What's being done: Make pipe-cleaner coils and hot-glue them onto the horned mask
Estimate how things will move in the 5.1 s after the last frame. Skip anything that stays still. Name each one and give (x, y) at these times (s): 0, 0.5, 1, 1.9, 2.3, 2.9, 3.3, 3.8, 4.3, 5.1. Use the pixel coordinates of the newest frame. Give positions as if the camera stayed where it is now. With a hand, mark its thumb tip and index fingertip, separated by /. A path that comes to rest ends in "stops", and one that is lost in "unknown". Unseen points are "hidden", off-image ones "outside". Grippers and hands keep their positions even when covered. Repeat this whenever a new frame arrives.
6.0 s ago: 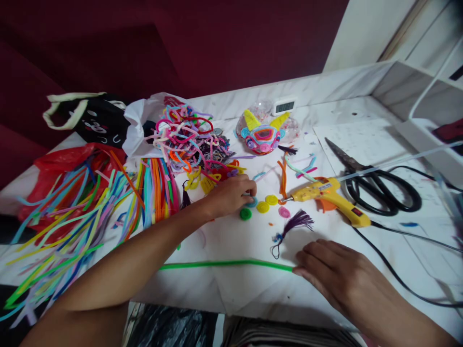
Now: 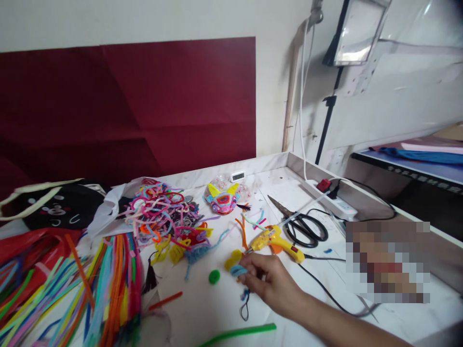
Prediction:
light blue pipe-cleaner coil: (238, 270) (265, 222) (261, 225) (259, 228) (259, 232) (259, 234) (256, 235) (256, 228) (257, 233) (254, 231)
right hand: (238, 276)/(240, 277) (265, 228)/(264, 235) (259, 232)/(263, 232) (264, 224)/(266, 231) (265, 227)/(268, 235) (263, 233)/(267, 239) (259, 235)/(262, 238) (261, 232)/(264, 236) (260, 239)/(265, 241) (259, 236)/(262, 238)

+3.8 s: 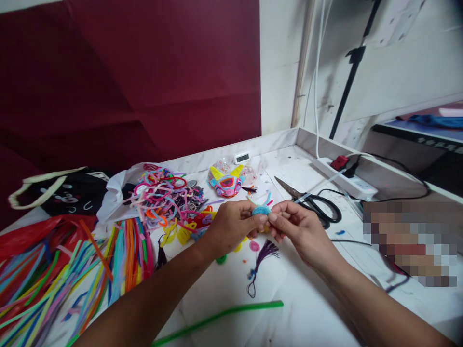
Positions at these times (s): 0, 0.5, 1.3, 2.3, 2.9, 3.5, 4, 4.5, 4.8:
light blue pipe-cleaner coil: (261, 212) (262, 218) (259, 215) (256, 224) (255, 226) (264, 220) (258, 220) (259, 223) (266, 222)
left hand: (267, 218)/(263, 225) (267, 226)/(260, 237) (266, 221)/(262, 229) (263, 230)/(256, 241) (262, 234)/(256, 245) (275, 236)/(271, 212) (271, 235)/(262, 214) (273, 225)/(268, 227) (270, 216)/(268, 232)
right hand: (267, 217)/(270, 220) (266, 224)/(271, 225) (264, 221)/(267, 222) (263, 226)/(266, 233) (261, 228)/(263, 234) (269, 222)/(272, 227) (270, 223)/(266, 222) (269, 226)/(266, 226) (266, 228)/(268, 226)

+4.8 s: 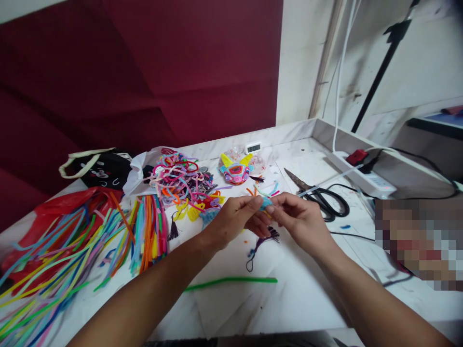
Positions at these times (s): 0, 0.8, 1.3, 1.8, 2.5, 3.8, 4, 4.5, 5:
light blue pipe-cleaner coil: (265, 203) (265, 210) (263, 212) (263, 215) (266, 216) (262, 208) (264, 209) stops
left hand: (269, 197)/(267, 214) (270, 212)/(266, 211) (268, 210)/(263, 212) (271, 214)/(267, 216) (268, 213)/(266, 217) (263, 205)/(260, 210) (266, 208)/(262, 211) stops
right hand: (265, 209)/(268, 208) (270, 209)/(270, 207) (268, 212)/(269, 211) (269, 213)/(270, 214) (272, 215)/(275, 216) (267, 213)/(266, 210) stops

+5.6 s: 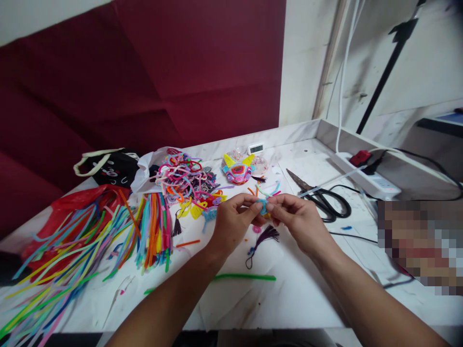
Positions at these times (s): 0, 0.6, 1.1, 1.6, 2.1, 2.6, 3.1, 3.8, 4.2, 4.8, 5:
light blue pipe-cleaner coil: (262, 207) (245, 202) (235, 201) (230, 200) (226, 193) (232, 185) (243, 184) (248, 189) stops
yellow hot glue gun: hidden (275, 208) (275, 208) (277, 205) (275, 174) (274, 131) (283, 175) (282, 184) (281, 184) (281, 189) (280, 192)
bent orange pipe-cleaner piece: hidden (254, 200) (254, 200) (254, 200) (250, 214) (252, 222) stops
left hand: (265, 204)/(263, 205) (247, 200)/(244, 199) (237, 198)/(234, 198) (231, 197)/(230, 197) (228, 190)/(226, 191) (234, 183)/(232, 184) (245, 180)/(243, 179) (251, 185)/(249, 182) stops
right hand: (263, 208)/(267, 207) (279, 210)/(279, 213) (318, 216)/(315, 218) (292, 220)/(299, 220) (304, 199)/(304, 195) (315, 181)/(327, 166) (293, 211)/(307, 202) (290, 219)/(308, 205) (290, 219)/(306, 206) (291, 221)/(305, 207) (293, 221)/(303, 209)

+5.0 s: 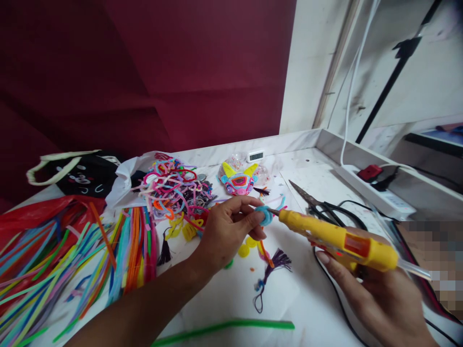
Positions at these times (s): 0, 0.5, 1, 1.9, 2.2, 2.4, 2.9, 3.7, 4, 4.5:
light blue pipe-cleaner coil: (264, 216) (264, 216) (264, 217) (264, 218) (263, 219) (263, 219) (264, 220) (267, 222) (269, 228) (282, 232)
yellow hot glue gun: (341, 243) (341, 244) (342, 245) (343, 248) (341, 247) (339, 248) (342, 249) (369, 212) (346, 211) (318, 224)
left hand: (269, 214)/(265, 207) (268, 214)/(263, 208) (268, 215)/(264, 208) (268, 216)/(264, 211) (267, 216)/(262, 211) (267, 217)/(263, 212) (269, 216)/(264, 211) (270, 219)/(265, 214) (272, 225)/(266, 218) (288, 229)/(279, 221)
right hand: (321, 256)/(330, 238) (323, 257)/(329, 243) (330, 258)/(330, 245) (331, 260)/(332, 248) (330, 257)/(331, 248) (329, 258)/(329, 247) (332, 261)/(332, 248) (347, 238)/(355, 239) (340, 227)/(346, 224) (324, 231)/(327, 226)

